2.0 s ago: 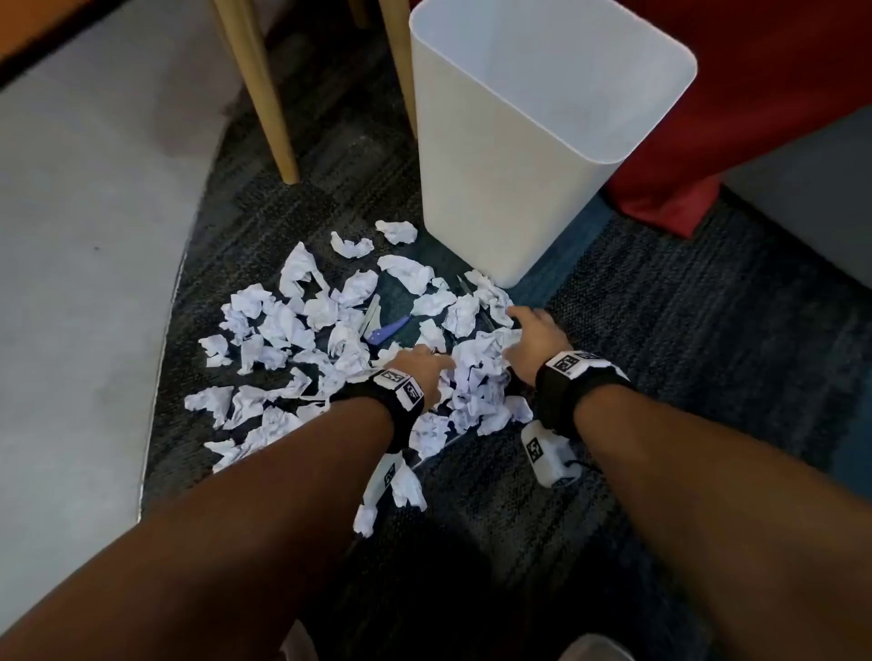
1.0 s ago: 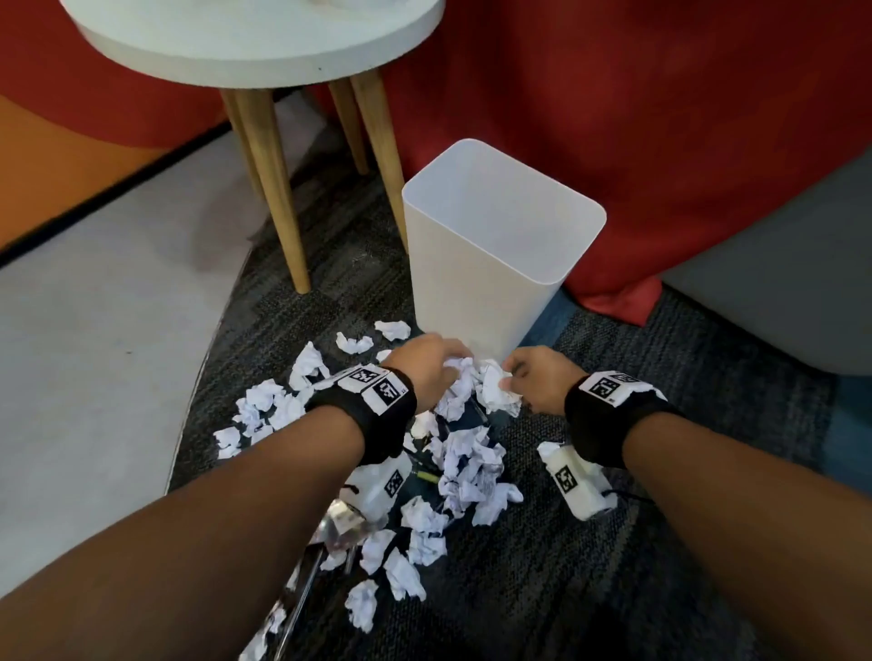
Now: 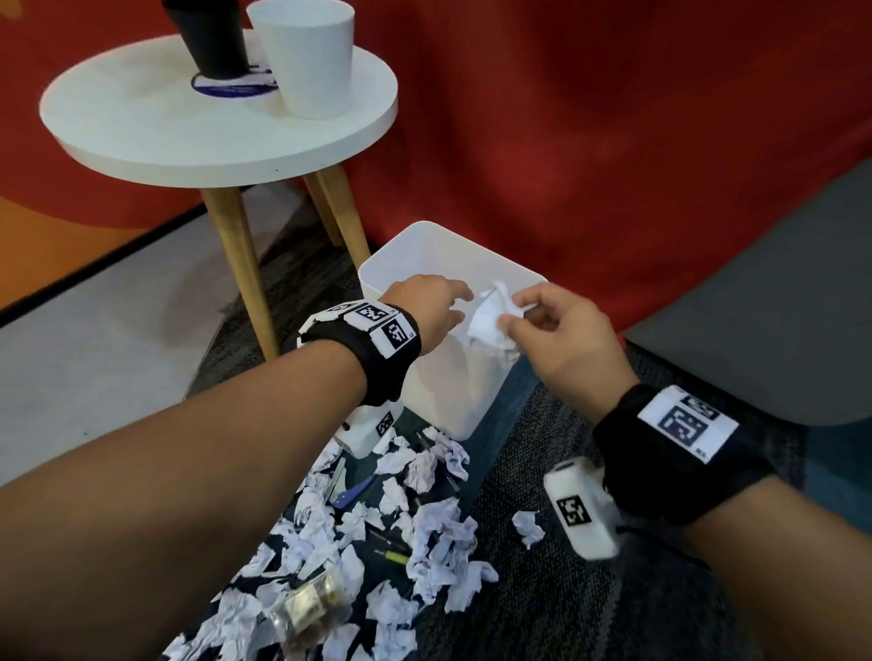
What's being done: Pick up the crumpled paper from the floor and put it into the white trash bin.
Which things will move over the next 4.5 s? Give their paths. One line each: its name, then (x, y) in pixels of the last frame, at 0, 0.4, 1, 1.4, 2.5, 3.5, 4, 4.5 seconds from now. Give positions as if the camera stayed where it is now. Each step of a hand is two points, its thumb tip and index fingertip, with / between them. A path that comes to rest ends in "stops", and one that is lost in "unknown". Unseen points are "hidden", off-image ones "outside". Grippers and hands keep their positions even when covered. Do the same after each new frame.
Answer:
crumpled white paper: (493, 322) (474, 296) hidden hidden hidden hidden hidden hidden
small crumpled white paper: (527, 527) (527, 527) (527, 527) (517, 519) hidden (466, 455) (506, 347) (494, 303)
crumpled white paper: hidden hidden hidden (473, 527) (505, 539) (467, 311) hidden hidden
left hand: (460, 307)/(468, 289) (444, 319)/(451, 288) (467, 452)/(461, 444) (481, 584)/(492, 560) (514, 528)/(520, 510) (468, 312)/(476, 289) (450, 310)/(472, 277) (445, 358)/(465, 356)
right hand: (501, 318)/(506, 313) (468, 293)/(483, 285) (475, 452)/(485, 446) (515, 534)/(512, 509) (516, 568)/(515, 519) (465, 475)/(451, 449) (496, 379)/(488, 348) (477, 322)/(488, 289)

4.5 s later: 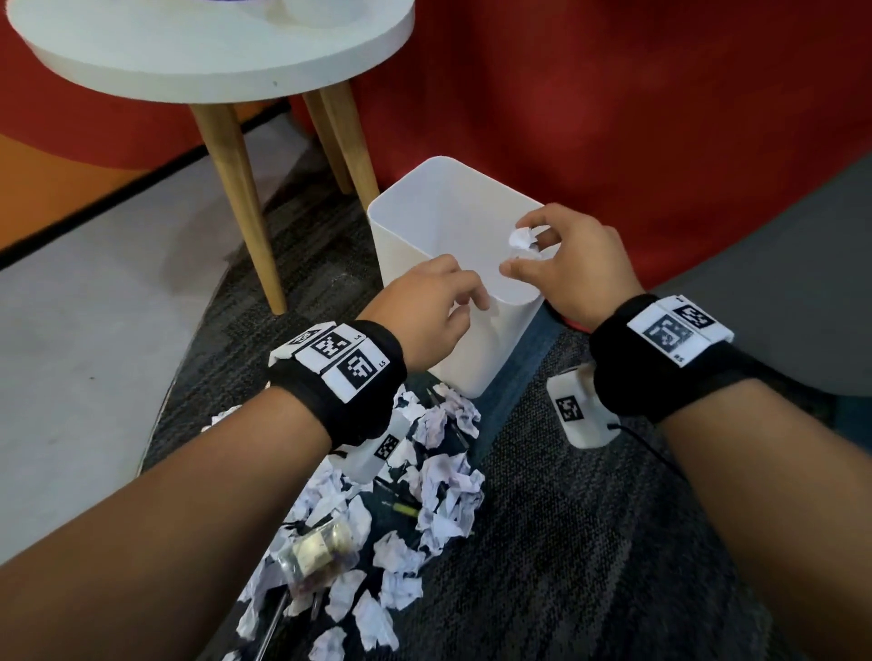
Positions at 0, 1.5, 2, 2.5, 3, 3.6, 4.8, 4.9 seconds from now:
crumpled white paper: (441, 472) (425, 475) (416, 463) (425, 430) (422, 284) (429, 224) hidden hidden
crumpled white paper: hidden (460, 484) (455, 489) (452, 458) (459, 345) (503, 262) hidden hidden
left hand: (464, 303)/(486, 303) (424, 489)/(430, 462) (423, 480)/(423, 448) (426, 455)/(426, 428) (438, 307)/(443, 290) (421, 238)/(444, 210) (469, 256)/(469, 208) (480, 269)/(477, 246)
right hand: (501, 265)/(515, 229) (473, 487)/(465, 457) (461, 489)/(457, 469) (454, 458)/(459, 446) (454, 358)/(444, 339) (494, 265)/(503, 240) (513, 293)/(507, 272) (510, 310)/(506, 301)

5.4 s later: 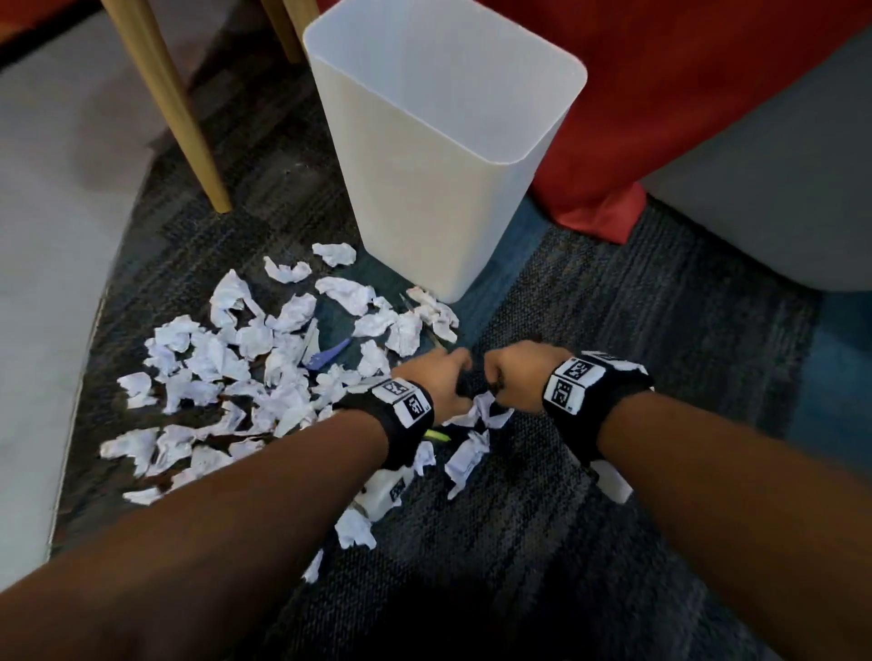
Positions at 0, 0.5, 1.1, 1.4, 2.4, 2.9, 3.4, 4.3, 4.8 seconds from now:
twisted white paper scrap: (480, 412) (480, 412) (447, 400) (440, 384) (429, 91) hidden hidden hidden hidden
long crumpled white paper: (466, 461) (466, 461) (463, 461) (453, 474) (446, 335) (496, 18) hidden hidden hidden
crumpled white paper: (369, 462) (369, 462) (369, 462) (369, 462) (369, 462) (369, 462) (369, 462) (369, 462) (378, 418)
left hand: (471, 402)/(466, 369) (445, 406)/(450, 396) (427, 382)/(422, 377) (431, 388)/(419, 384) (462, 139)/(434, 154) (426, 55)/(424, 36) (427, 71)/(432, 44) (420, 283)/(419, 279) (392, 475)/(401, 437)
right hand: (499, 391)/(494, 381) (495, 432)/(506, 397) (461, 474)/(480, 426) (464, 466)/(469, 445) (448, 290)/(447, 302) (537, 10)/(527, 12) (477, 123)/(480, 82) (458, 320)/(448, 318) (423, 461)/(419, 434)

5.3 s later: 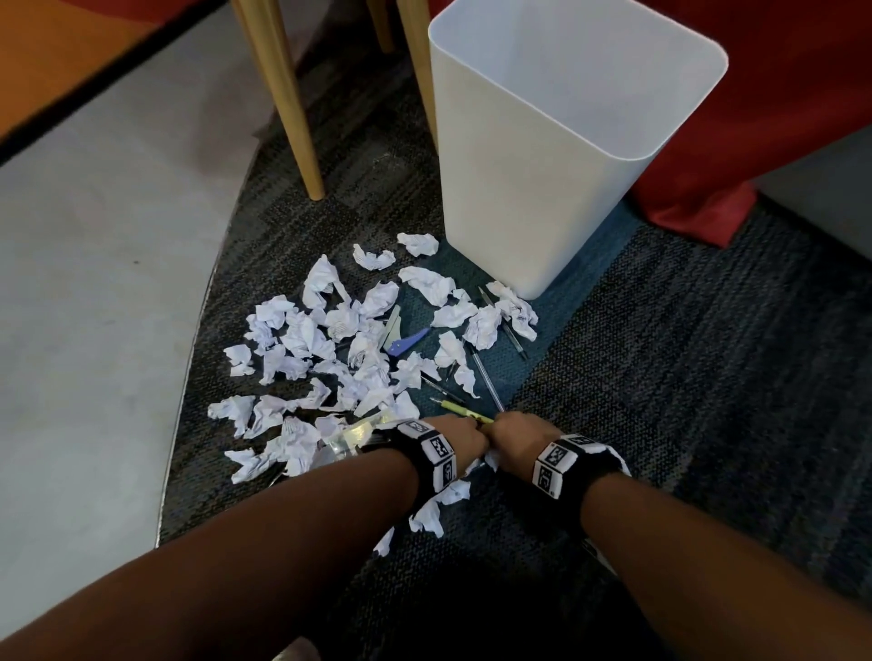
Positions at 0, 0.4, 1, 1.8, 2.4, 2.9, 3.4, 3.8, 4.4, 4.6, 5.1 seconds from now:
small crumpled white paper: (490, 459) (505, 386) (593, 241) (649, 93) hidden hidden hidden hidden hidden hidden hidden
crumpled white paper: (476, 362) (485, 324) (590, 8) hidden hidden hidden hidden hidden hidden hidden hidden
crumpled white paper: (414, 369) (414, 369) (414, 369) (414, 369) (414, 369) (414, 369) (424, 367) (428, 370) (461, 213) (481, 108) outside
twisted white paper scrap: (454, 358) (454, 358) (454, 358) (454, 358) (454, 358) (461, 365) (468, 371) (491, 354) (503, 208) (554, 86) hidden
left hand: (462, 461)/(470, 454) (471, 363)/(490, 341) (562, 70)/(569, 22) (568, 71)/(568, 71) (450, 280)/(459, 277) (412, 380)/(429, 333) (432, 365)/(436, 336) (410, 372)/(427, 359) (463, 206)/(466, 203) (483, 109)/(487, 106) outside
right hand: (492, 446)/(490, 439) (499, 399)/(495, 385) (565, 256)/(573, 231) (627, 104)/(633, 83) (486, 309)/(486, 302) (465, 387)/(429, 344) (482, 369)/(473, 362) (500, 349)/(496, 348) (505, 215)/(498, 203) (558, 107)/(555, 88) (610, 113)/(628, 73)

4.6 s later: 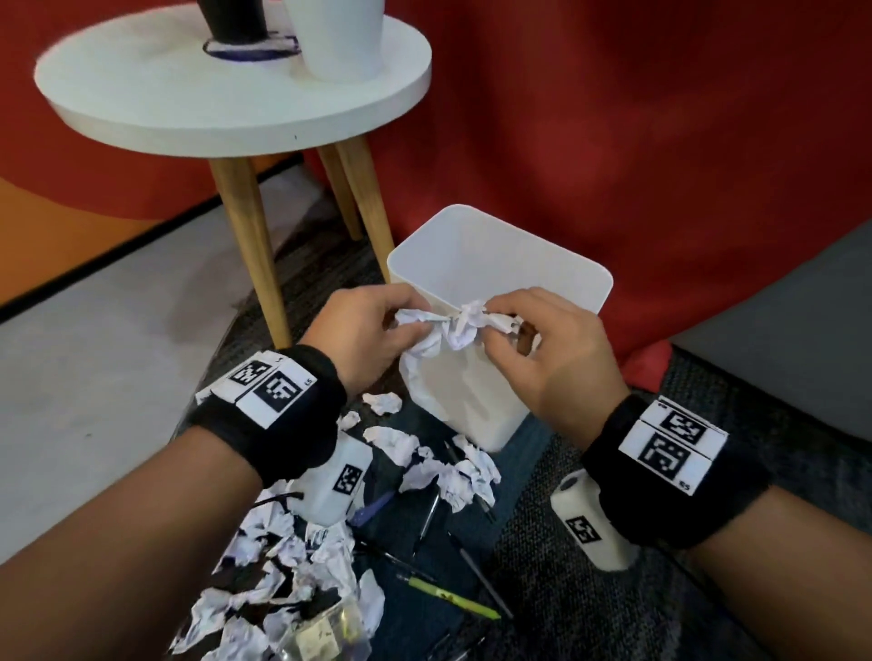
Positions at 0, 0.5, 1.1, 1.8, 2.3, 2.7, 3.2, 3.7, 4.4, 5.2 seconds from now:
crumpled white paper: (426, 330) (475, 257) hidden hidden hidden hidden hidden hidden hidden hidden
crumpled white paper: (421, 474) (421, 474) (421, 474) (421, 474) (432, 473) (430, 476) (426, 489) (433, 378) (506, 225) hidden
crumpled white paper ball: (455, 487) (455, 487) (455, 487) (452, 489) (463, 531) (477, 529) (477, 503) (524, 315) hidden hidden
left hand: (429, 323)/(433, 320) (473, 240)/(473, 238) (505, 295)/(497, 288) (412, 475)/(398, 484) (425, 490)/(436, 461) (405, 499)/(434, 465) (430, 489)/(416, 494) (440, 362)/(425, 374) (513, 214)/(500, 227) (447, 414)/(424, 421)
right hand: (487, 328)/(483, 314) (531, 319)/(539, 292) (534, 325)/(525, 307) (474, 516)/(450, 480) (477, 528)/(469, 507) (492, 523)/(491, 511) (485, 497)/(495, 488) (535, 328)/(558, 326) (515, 362)/(543, 374) (494, 491)/(508, 479)

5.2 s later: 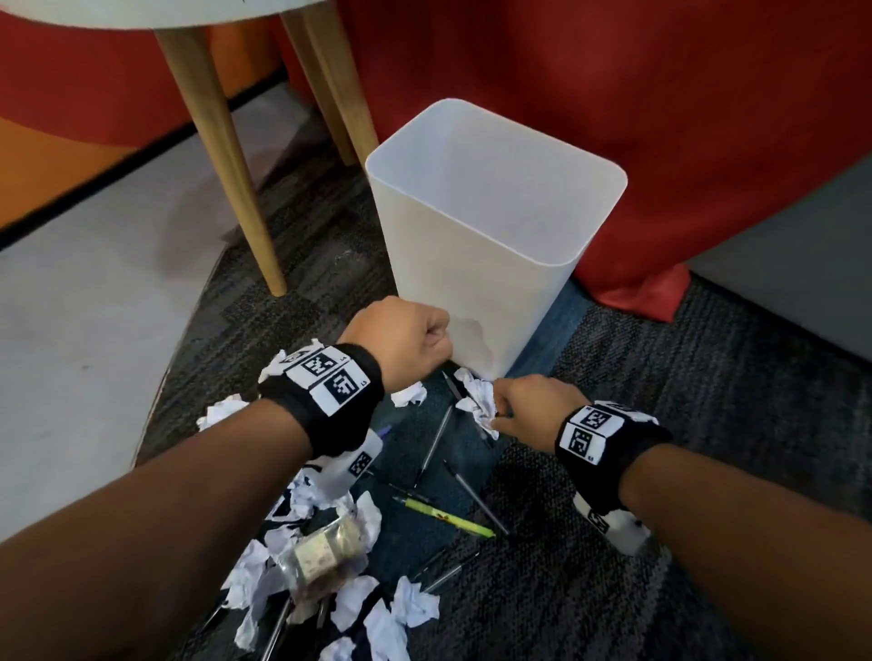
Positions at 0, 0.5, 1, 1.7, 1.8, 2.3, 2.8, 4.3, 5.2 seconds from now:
oblong crumpled white paper: (407, 394) (407, 394) (388, 410) (377, 453) (377, 450) (339, 276) (496, 99) hidden hidden
crumpled printed white paper: (477, 401) (468, 401) (468, 402) (473, 422) (471, 421) (479, 407) (493, 389) hidden hidden
left hand: (437, 336)/(411, 342) (396, 425)/(424, 389) (404, 416)/(415, 410) (425, 441)/(425, 423) (431, 435)/(428, 418) (462, 322)/(465, 295) (500, 146)/(493, 122) (442, 303)/(431, 314) (385, 658)/(415, 611)
right hand: (489, 418)/(504, 407) (488, 436)/(473, 399) (488, 430)/(467, 384) (482, 424)/(492, 422) (481, 421)/(492, 422) (491, 400)/(500, 395) (487, 395)/(500, 387) (492, 201)/(496, 185) (424, 606)/(419, 561)

